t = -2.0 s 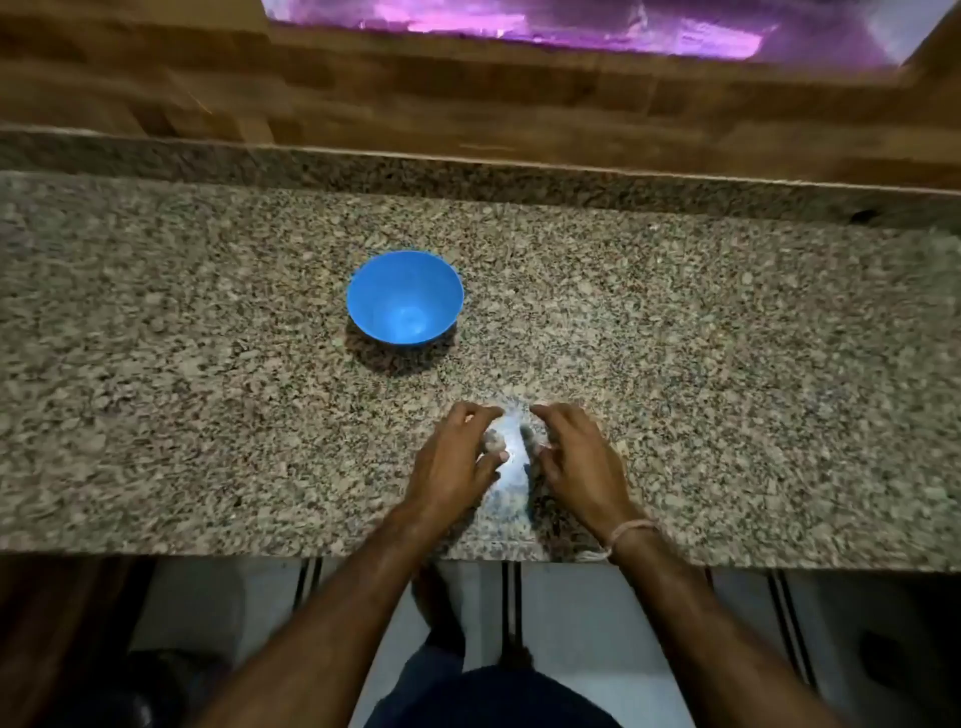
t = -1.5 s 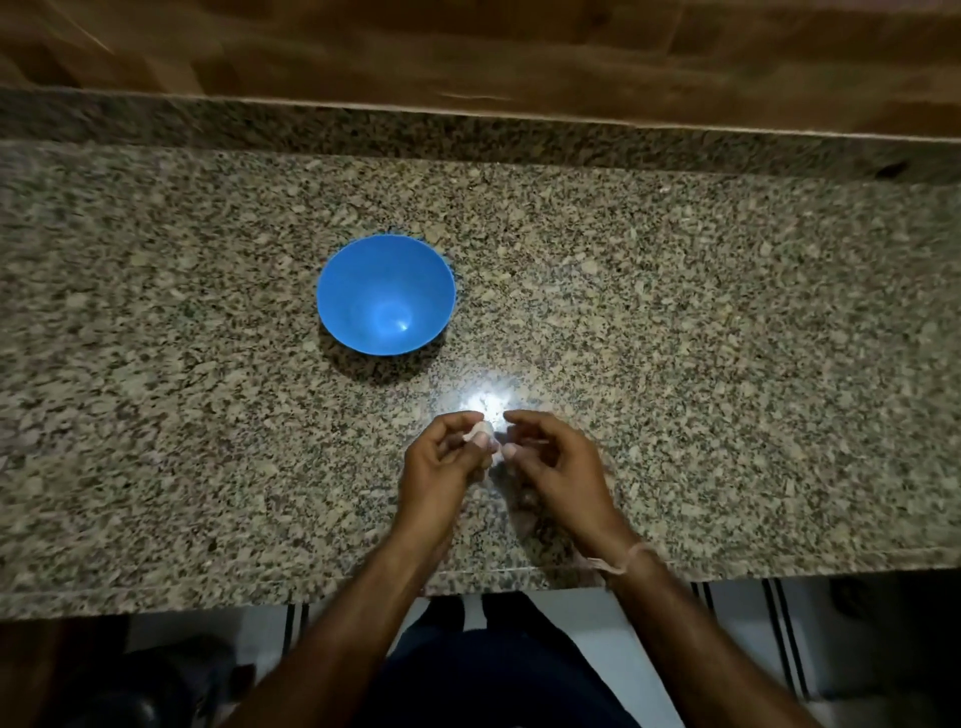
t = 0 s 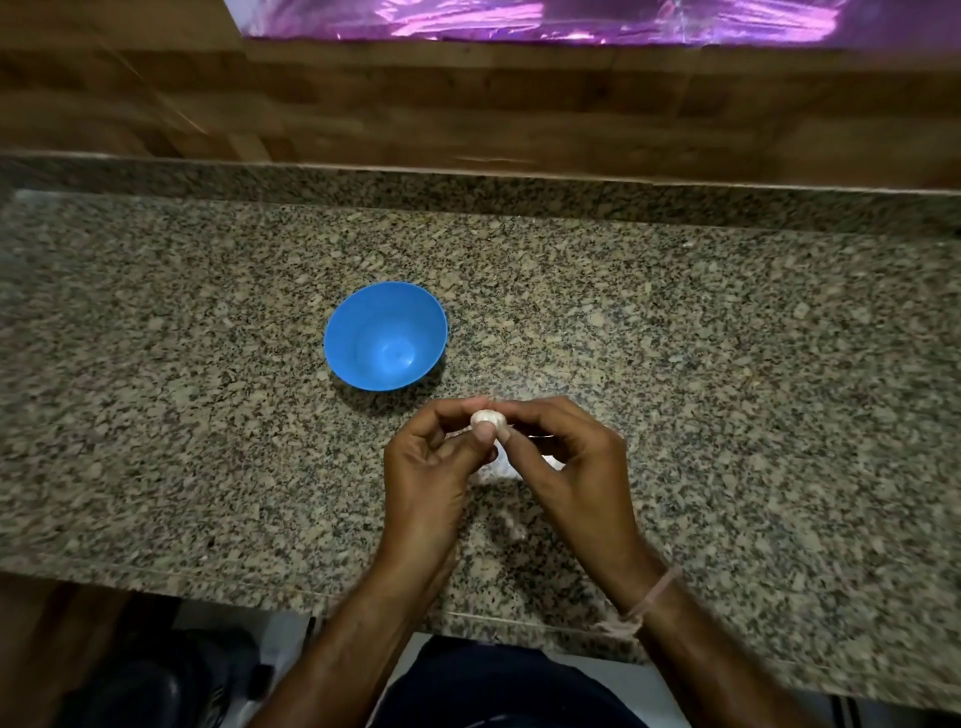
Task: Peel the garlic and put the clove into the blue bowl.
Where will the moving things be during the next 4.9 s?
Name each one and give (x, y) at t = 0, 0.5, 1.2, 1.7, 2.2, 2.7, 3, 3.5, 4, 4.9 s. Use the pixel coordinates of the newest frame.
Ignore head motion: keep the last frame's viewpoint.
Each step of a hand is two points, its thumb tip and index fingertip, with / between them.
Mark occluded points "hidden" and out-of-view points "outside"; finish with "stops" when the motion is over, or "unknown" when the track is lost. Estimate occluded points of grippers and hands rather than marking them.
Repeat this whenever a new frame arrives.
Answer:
small white garlic bulb: (488, 420) (478, 447) (475, 459) (437, 452) (420, 472) (446, 467) (465, 472) (461, 459) (451, 449) (451, 449)
left hand: (489, 425)/(485, 408) (483, 450)/(477, 437) (479, 461)/(474, 453) (432, 454)/(428, 439) (422, 488)/(406, 474) (444, 477)/(436, 464) (463, 474)/(468, 456) (451, 461)/(465, 455) (462, 497)/(439, 474) (463, 499)/(443, 480)
right hand: (504, 432)/(498, 406) (490, 445)/(479, 426) (483, 458)/(476, 449) (436, 461)/(449, 456) (415, 477)/(424, 472) (450, 476)/(452, 469) (470, 475)/(466, 469) (499, 484)/(495, 482) (511, 504)/(488, 502) (504, 487)/(493, 485)

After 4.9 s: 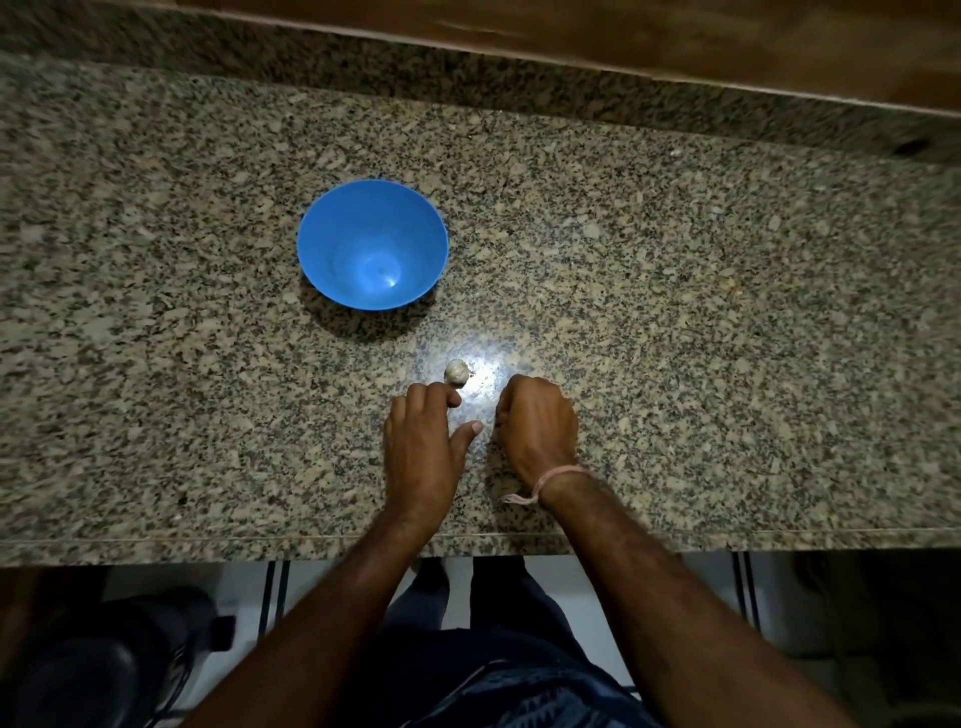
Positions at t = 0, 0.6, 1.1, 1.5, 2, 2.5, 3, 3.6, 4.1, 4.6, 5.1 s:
left hand: (477, 424)/(455, 405) (474, 427)/(469, 411) (493, 402)/(501, 411) (495, 391)/(497, 410) (493, 394)/(493, 423) (485, 400)/(483, 429) (483, 410)/(493, 434) (497, 407)/(490, 431) (493, 408)/(490, 427) (495, 416)/(501, 412) (494, 406)/(498, 420)
right hand: (518, 408)/(505, 407) (517, 411)/(507, 402) (503, 417)/(502, 415) (507, 406)/(508, 411) (515, 409)/(518, 427) (503, 416)/(508, 439) (507, 418)/(511, 436) (494, 423)/(503, 443) (501, 420)/(501, 447) (512, 412)/(506, 427) (514, 417)/(504, 433)

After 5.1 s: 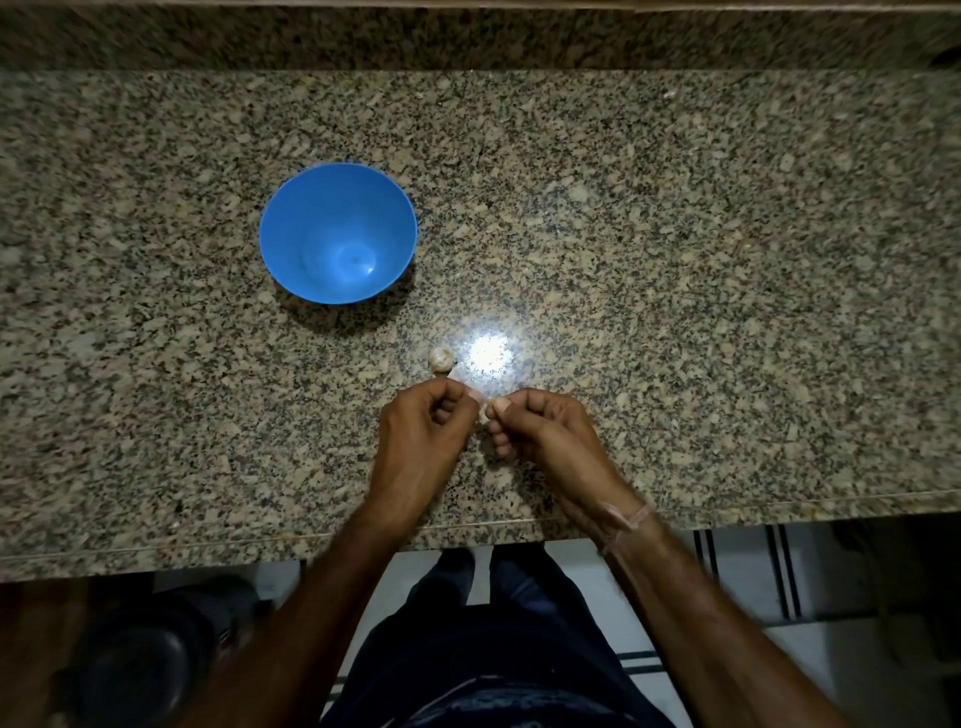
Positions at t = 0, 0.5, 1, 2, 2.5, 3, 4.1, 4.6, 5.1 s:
garlic skin pieces: hidden hidden hidden hidden hidden hidden (491, 409) (490, 427) (490, 447)
right hand: (497, 404)/(489, 421) (500, 395)/(496, 403) (503, 392)/(498, 393) (503, 391)/(498, 410) (498, 403)/(497, 412) (498, 406)/(494, 421) (502, 405)/(500, 414) (492, 402)/(495, 395) (498, 404)/(494, 399)

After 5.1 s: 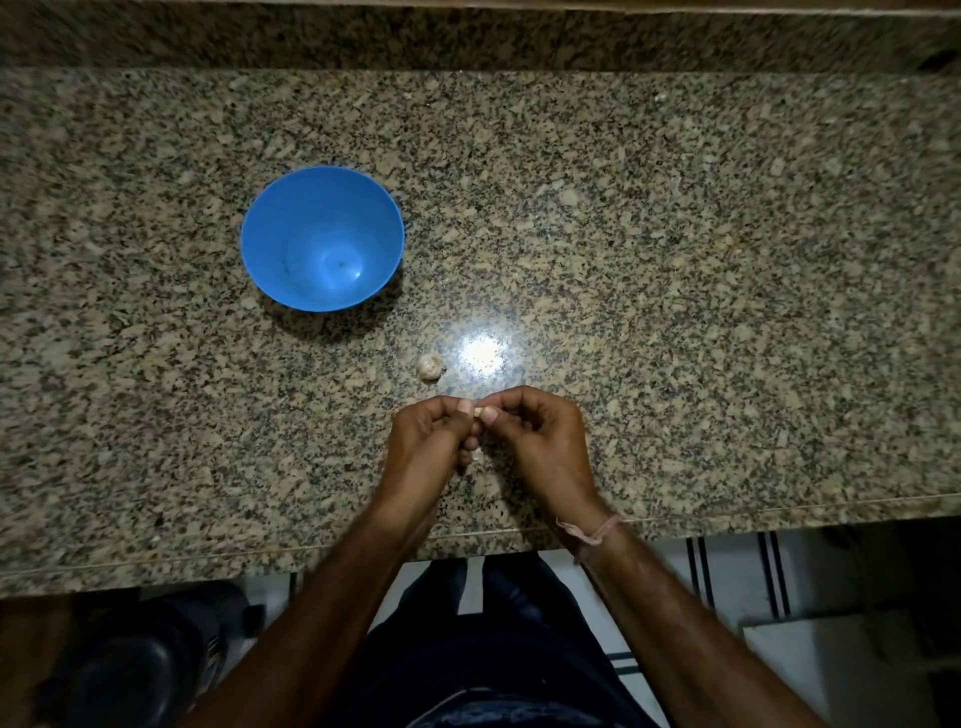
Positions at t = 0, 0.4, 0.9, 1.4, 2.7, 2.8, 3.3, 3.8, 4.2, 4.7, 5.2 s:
garlic clove: (478, 411) (475, 402) (490, 407) (497, 405) (499, 402) (503, 398) (503, 401) (506, 398) (509, 401) (505, 406) hidden
left hand: (468, 407)/(485, 416) (459, 390)/(472, 404) (470, 400)/(467, 398) (475, 407)/(482, 394) (475, 398)/(478, 403) (472, 400)/(474, 389) (493, 401)/(501, 398) (481, 390)/(476, 419) (493, 397)/(484, 410) (494, 406)/(500, 398) (411, 423)/(400, 405)
right hand: (487, 413)/(483, 408) (476, 414)/(474, 402) (495, 413)/(494, 403) (503, 412)/(499, 403) (503, 412)/(498, 398) (506, 409)/(499, 397) (504, 399)/(492, 407) (511, 398)/(505, 406) (518, 399)/(511, 411) (508, 404)/(500, 419) (516, 428)/(510, 406)

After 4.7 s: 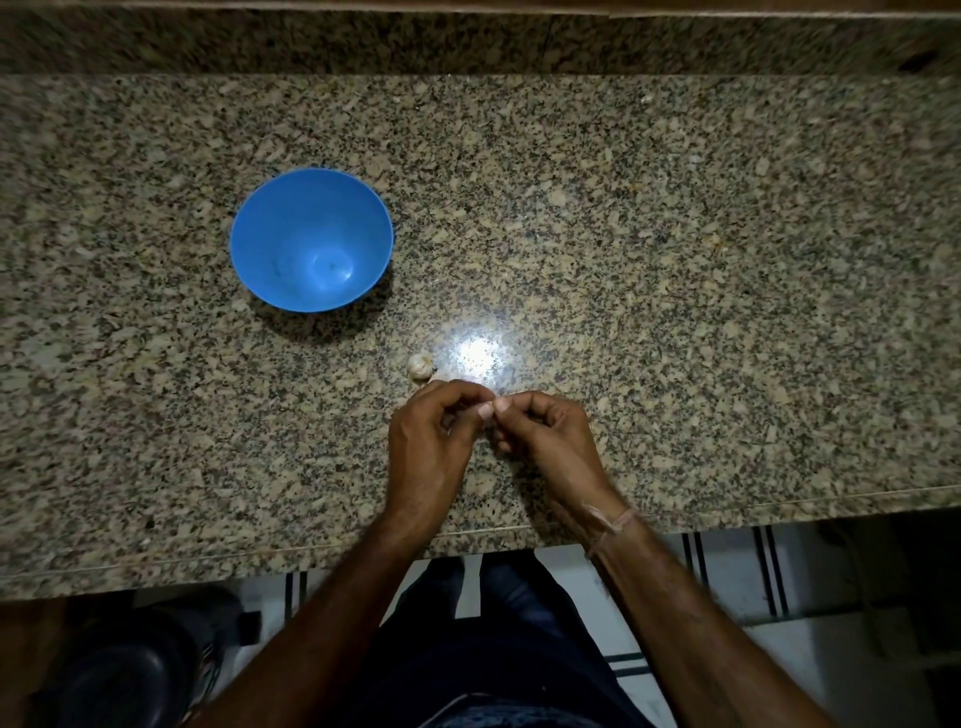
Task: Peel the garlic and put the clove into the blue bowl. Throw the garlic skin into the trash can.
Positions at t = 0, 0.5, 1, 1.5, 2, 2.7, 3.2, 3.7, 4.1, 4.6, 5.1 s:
garlic skin pieces: hidden hidden hidden (464, 423) (451, 459) outside outside hidden hidden hidden hidden
left hand: (483, 404)/(489, 396) (401, 423)/(390, 405) (467, 448)/(461, 456) (443, 447)/(445, 461) (425, 460)/(422, 470) outside outside outside outside outside outside
right hand: (497, 402)/(490, 418) (506, 427)/(500, 404) (511, 432)/(502, 403) (467, 419)/(463, 413) (472, 451)/(463, 464) outside outside outside (96, 718)/outside outside outside

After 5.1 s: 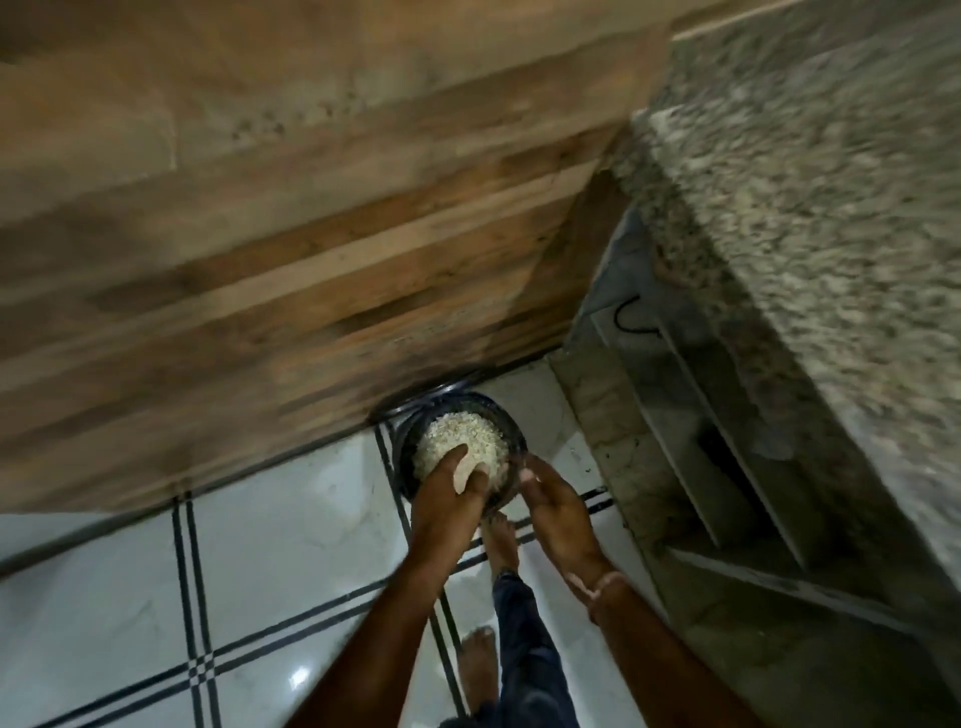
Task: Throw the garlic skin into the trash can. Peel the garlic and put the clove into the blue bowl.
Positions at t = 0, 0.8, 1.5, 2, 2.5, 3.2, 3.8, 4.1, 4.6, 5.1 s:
left hand: (483, 465)/(468, 443) outside outside outside outside outside outside outside outside outside
right hand: (525, 471)/(520, 453) outside outside outside outside outside outside outside outside outside

